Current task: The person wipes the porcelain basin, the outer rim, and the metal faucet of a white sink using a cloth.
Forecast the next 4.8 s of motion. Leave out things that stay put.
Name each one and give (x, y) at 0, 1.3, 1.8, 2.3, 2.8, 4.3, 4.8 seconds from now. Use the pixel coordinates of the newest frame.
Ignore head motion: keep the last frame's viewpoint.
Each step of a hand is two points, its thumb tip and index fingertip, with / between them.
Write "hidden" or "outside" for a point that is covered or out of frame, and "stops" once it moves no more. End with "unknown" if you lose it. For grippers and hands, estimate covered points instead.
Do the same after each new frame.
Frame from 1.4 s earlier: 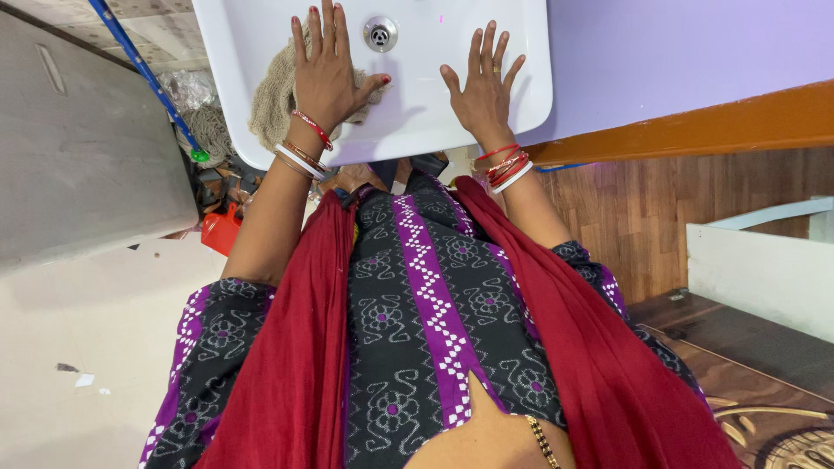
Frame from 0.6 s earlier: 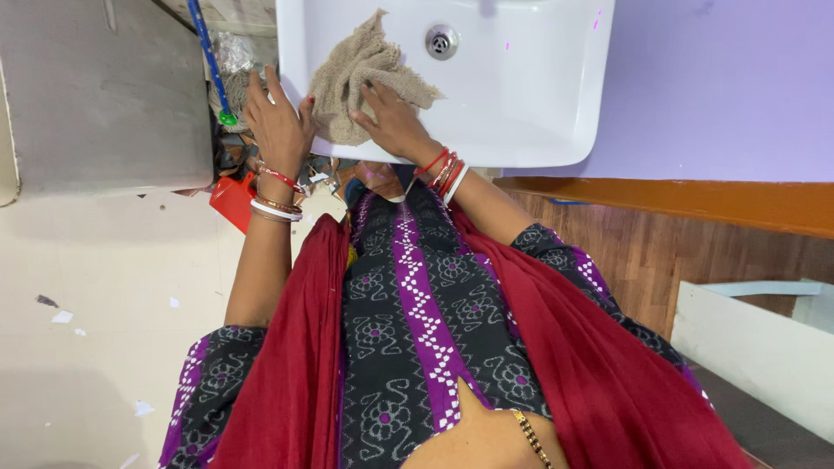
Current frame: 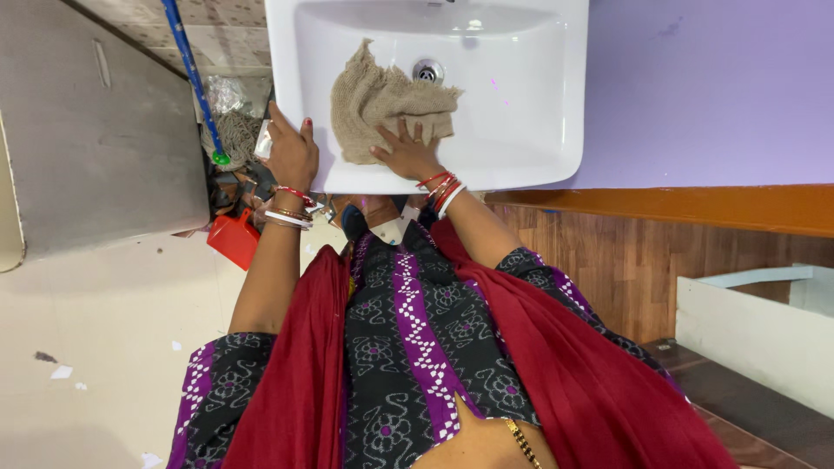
beige woven cloth: (384, 107) (470, 83) (357, 118) (430, 170) (547, 112) (544, 149) (500, 175)
left hand: (307, 122)/(267, 104) (304, 128)/(269, 113) (301, 123)/(269, 105) (302, 121)/(271, 108) (302, 118)/(270, 105) (302, 124)/(266, 110) (304, 135)/(275, 121)
right hand: (368, 151)/(376, 123) (424, 91)/(450, 53) (325, 153)/(329, 117) (419, 210)/(416, 179) (536, 145)/(546, 125) (532, 184)/(542, 162) (471, 197)/(488, 177)

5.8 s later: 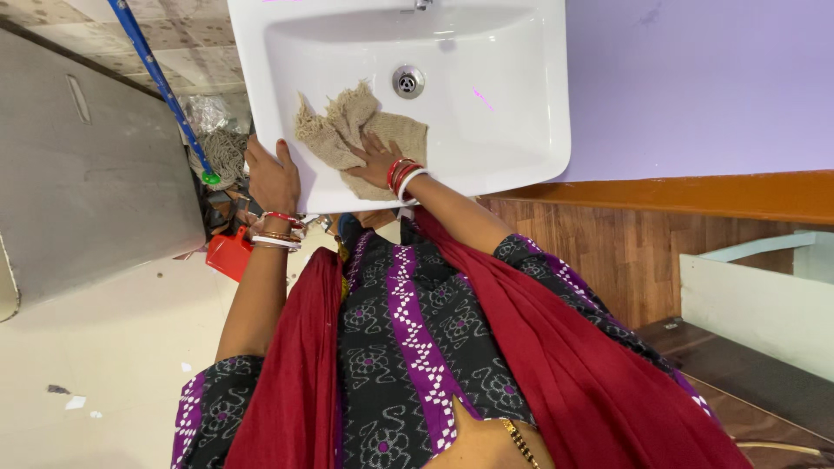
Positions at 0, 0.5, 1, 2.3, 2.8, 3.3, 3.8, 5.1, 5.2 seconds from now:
beige woven cloth: (361, 138) (517, 72) (494, 64) (255, 45) outside outside (266, 46) (535, 148) (522, 146)
left hand: (281, 142)/(257, 134) (272, 138)/(246, 132) (277, 135)/(254, 141) (283, 137)/(260, 141) (284, 138)/(263, 145) (288, 142)/(262, 145) (274, 145)/(243, 125) (291, 118)/(261, 121) (289, 117)/(257, 119)
right hand: (345, 171)/(347, 141) (482, 105)/(497, 67) (445, 71)/(483, 47) (242, 106)/(218, 48) outside outside (278, 105)/(263, 50) (520, 184)/(526, 164) (495, 183)/(499, 159)

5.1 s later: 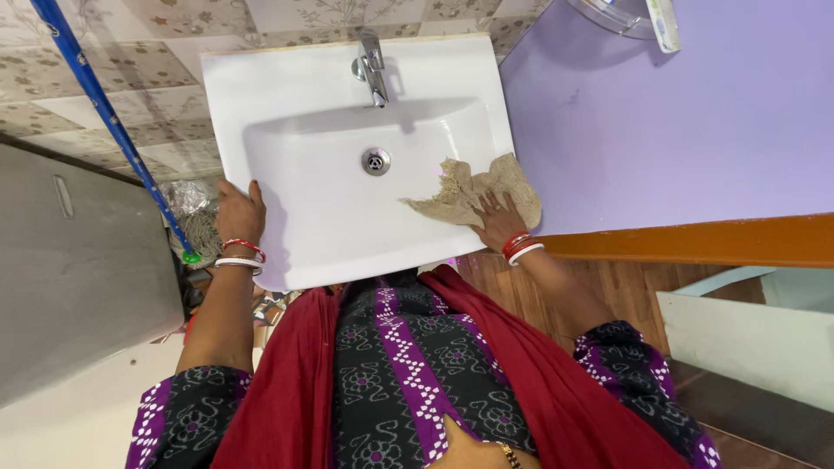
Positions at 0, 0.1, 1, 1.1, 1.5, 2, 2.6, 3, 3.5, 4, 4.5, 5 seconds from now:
beige woven cloth: (480, 193) (468, 193) (432, 219) (472, 211) (483, 174) (468, 127) (462, 46) (429, 59) (394, 71) (451, 90) (467, 148) (469, 207)
left hand: (255, 182)/(228, 188) (253, 182)/(224, 186) (250, 179)/(222, 184) (249, 178)/(219, 182) (247, 181)/(220, 186) (226, 174)/(194, 177) (227, 175)/(195, 178) (228, 172)/(199, 181) (226, 173)/(195, 177) (231, 180)/(201, 188) (240, 186)/(211, 190) (247, 192)/(215, 191)
right hand: (471, 225)/(475, 208) (450, 227)/(451, 206) (419, 247)/(425, 223) (451, 241)/(461, 219) (483, 208)/(506, 172) (477, 143)/(501, 131) (473, 44)/(484, 47) (385, 55)/(408, 28) (385, 118)/(374, 80) (475, 124)/(463, 78) (488, 186)/(486, 146) (468, 235)/(475, 215)

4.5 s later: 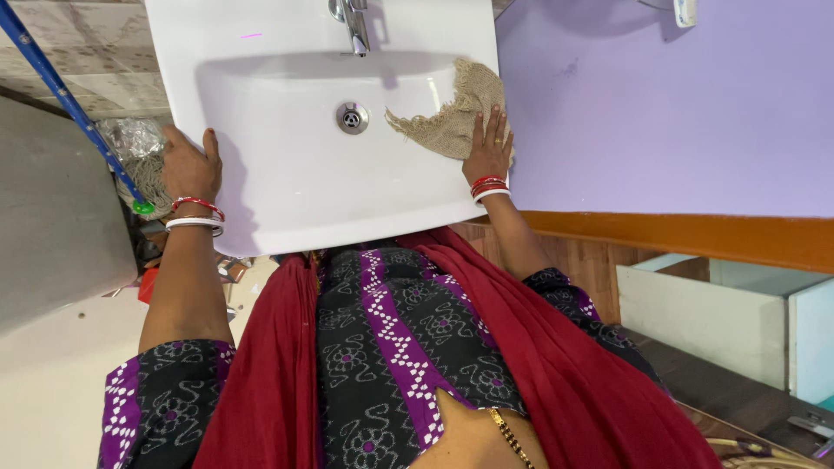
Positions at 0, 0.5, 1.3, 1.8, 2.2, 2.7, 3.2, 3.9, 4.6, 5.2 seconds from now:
beige woven cloth: (464, 112) (460, 176) (287, 193) (352, 151) (451, 113) (377, 100) (262, 124) (283, 203) (457, 171) (408, 166)
left hand: (210, 131)/(175, 132) (219, 139)/(180, 135) (218, 138)/(184, 138) (211, 130)/(177, 131) (209, 127)/(172, 126) (207, 126)/(170, 125) (206, 127)/(174, 129) (215, 132)/(179, 131) (222, 140)/(189, 141) (229, 154)/(179, 138)
right hand: (481, 155)/(484, 111) (457, 206)/(466, 185) (270, 237)/(269, 214) (348, 184)/(351, 157) (428, 139)/(442, 104) (342, 106)/(364, 88) (251, 177)/(253, 128) (280, 251)/(271, 224) (448, 198)/(457, 180) (392, 198)/(400, 180)

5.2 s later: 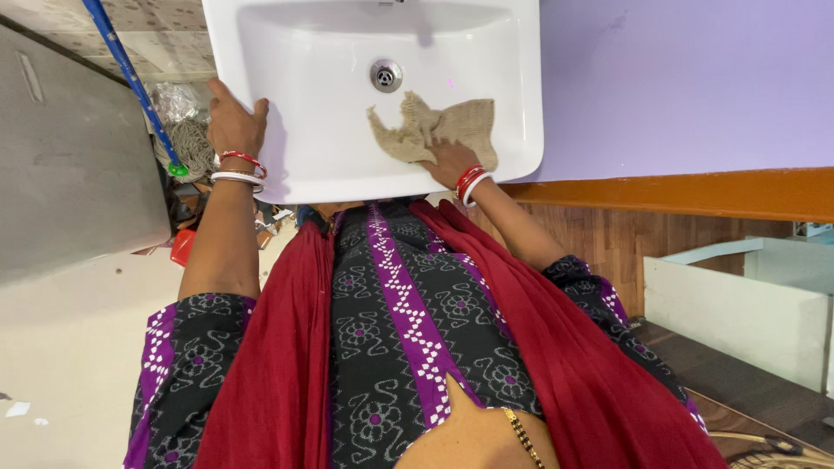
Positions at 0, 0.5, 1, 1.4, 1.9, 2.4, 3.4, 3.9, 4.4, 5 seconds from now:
beige woven cloth: (439, 130) (334, 127) (318, 90) (363, 61) (444, 66) (431, 87) (340, 162) (459, 154) (507, 116) (520, 65)
left hand: (265, 104)/(217, 85) (266, 98)/(213, 77) (262, 94)/(216, 79) (259, 95)/(215, 84) (263, 98)/(210, 77) (270, 101)/(226, 89) (284, 110)/(237, 92) (276, 102)/(230, 82) (278, 92)/(235, 73) (281, 91)/(226, 68)
right hand: (422, 162)/(429, 145) (327, 172)/(327, 149) (316, 141)/(301, 108) (368, 90)/(359, 50) (434, 91)/(446, 54) (405, 112)/(424, 81) (332, 195)/(340, 172) (449, 181)/(458, 163) (504, 151)/(531, 115) (523, 92)/(562, 74)

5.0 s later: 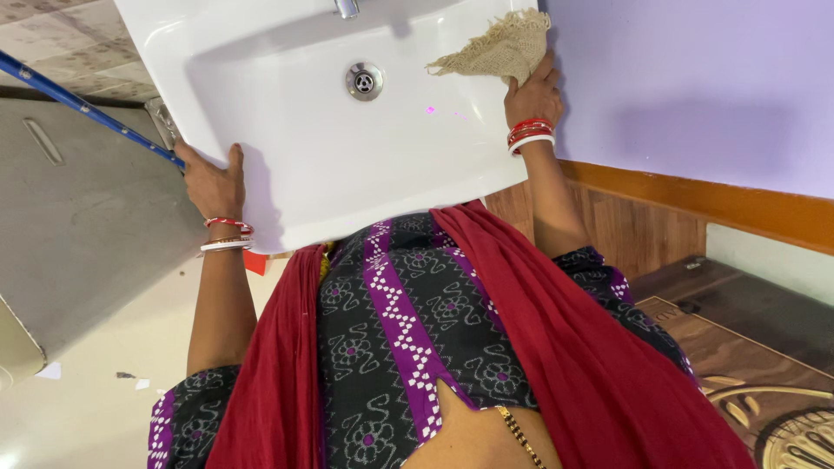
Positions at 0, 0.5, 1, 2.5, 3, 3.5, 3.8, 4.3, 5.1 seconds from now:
beige woven cloth: (503, 47) (477, 4) hidden (503, 79) (508, 130) (461, 174) (374, 197) (300, 191) (470, 77)
left hand: (238, 148)/(177, 142) (238, 146)/(185, 141) (241, 146)/(188, 142) (238, 156)/(178, 146) (238, 162)/(193, 161) (236, 167)/(191, 166) (236, 167)/(187, 163) (226, 158)/(183, 159) (217, 150)/(177, 151)
right hand: (511, 79)/(556, 49) outside unknown

